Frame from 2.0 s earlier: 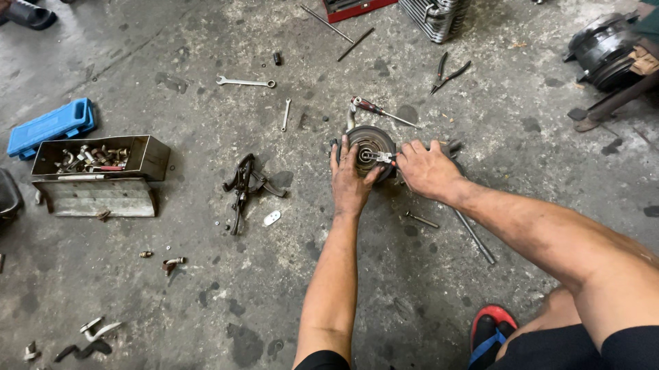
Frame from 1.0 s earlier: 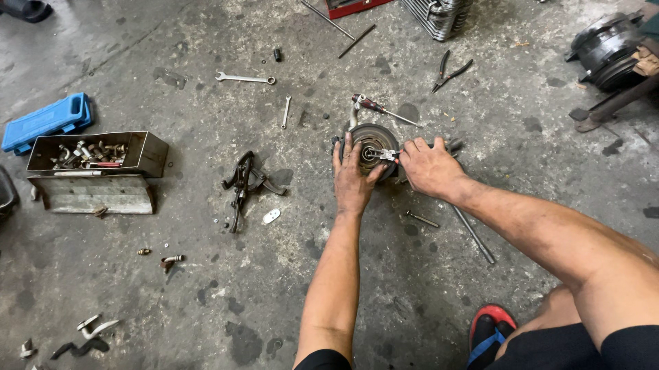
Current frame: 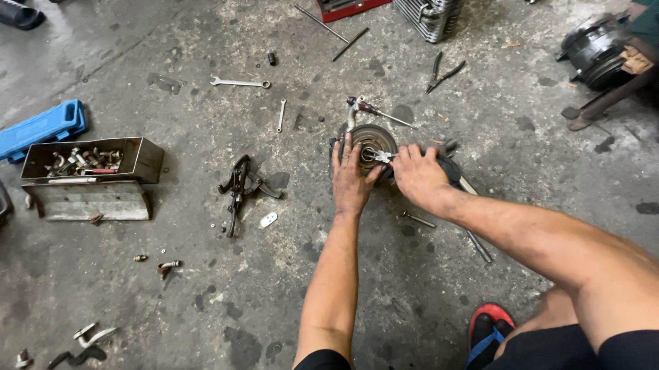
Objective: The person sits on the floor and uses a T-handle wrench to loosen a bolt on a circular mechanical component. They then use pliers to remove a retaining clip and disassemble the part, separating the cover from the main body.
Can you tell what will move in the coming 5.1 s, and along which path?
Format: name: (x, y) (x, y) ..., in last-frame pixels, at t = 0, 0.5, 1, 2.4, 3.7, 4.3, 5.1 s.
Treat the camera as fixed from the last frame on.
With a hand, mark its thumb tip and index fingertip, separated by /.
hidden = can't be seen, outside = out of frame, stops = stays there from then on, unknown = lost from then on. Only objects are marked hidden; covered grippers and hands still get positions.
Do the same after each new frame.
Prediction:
snap-ring pliers with black and red handles: (391, 158) (392, 160) (463, 138) hidden (503, 164) stops
round black cover plate: (448, 171) (448, 171) (448, 171) (376, 150) (369, 154) (369, 153) (376, 151)
left hand: (382, 169)/(359, 144) (383, 170)/(360, 144) (378, 169)/(358, 149) (390, 176)/(344, 138) (388, 184)/(351, 136) (389, 179)/(350, 137) (399, 182)/(345, 138)
right hand: (403, 173)/(403, 161) (407, 177)/(406, 155) (452, 153)/(467, 135) (386, 179)/(376, 115) (380, 181)/(367, 126) (381, 178)/(370, 127) (363, 95)/(378, 52)

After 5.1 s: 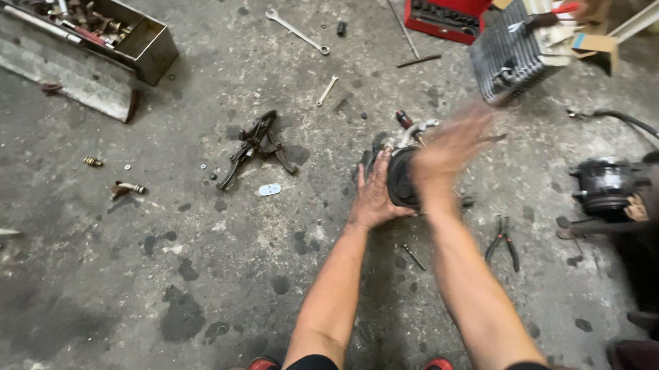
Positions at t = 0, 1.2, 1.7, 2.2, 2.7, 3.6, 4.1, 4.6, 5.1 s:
round black cover plate: (407, 177) (398, 180) (414, 181) (419, 178) (415, 177) (417, 177) (419, 177) (421, 178) (424, 181)
long steel bolt: (414, 257) (414, 257) (414, 257) (427, 257) (442, 236) (430, 193) hidden hidden hidden
left hand: (413, 215)/(385, 150) (396, 241)/(385, 236) (421, 203)/(403, 157) (422, 200)/(405, 156) (421, 199)/(402, 155) (424, 203)/(413, 158) (426, 203)/(414, 157) (427, 206)/(418, 159) (429, 206)/(420, 160)
right hand: (445, 124)/(484, 93) (407, 127)/(436, 110) (446, 145)/(452, 131) (419, 259)/(425, 255) (436, 237)/(441, 236) (435, 188)/(441, 184) (432, 195)/(435, 187) (431, 187)/(444, 183) (433, 185)/(447, 185)

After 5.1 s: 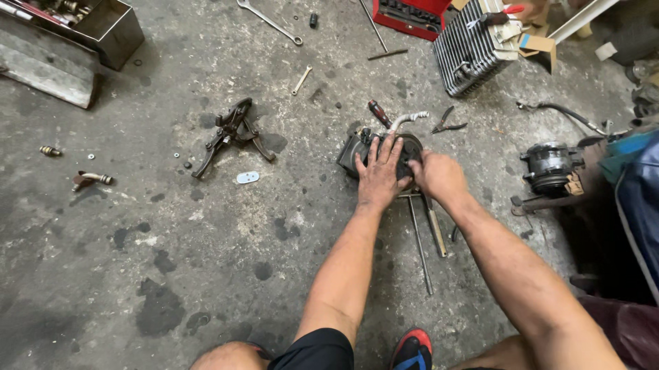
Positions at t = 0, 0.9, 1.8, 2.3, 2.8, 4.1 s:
long steel T-handle wrench: (419, 243) (419, 243) (419, 243) (419, 243) (419, 243) (442, 190)
left hand: (407, 182)/(398, 137) (396, 178)/(383, 135) (389, 164)/(384, 135) (389, 163)/(383, 134) (389, 162)/(382, 133) (425, 168)/(416, 159)
right hand: (411, 162)/(423, 162) (416, 159)/(430, 163) (417, 158)/(424, 165) (416, 155)/(429, 160) (417, 151)/(431, 167) (456, 208)/(452, 218)

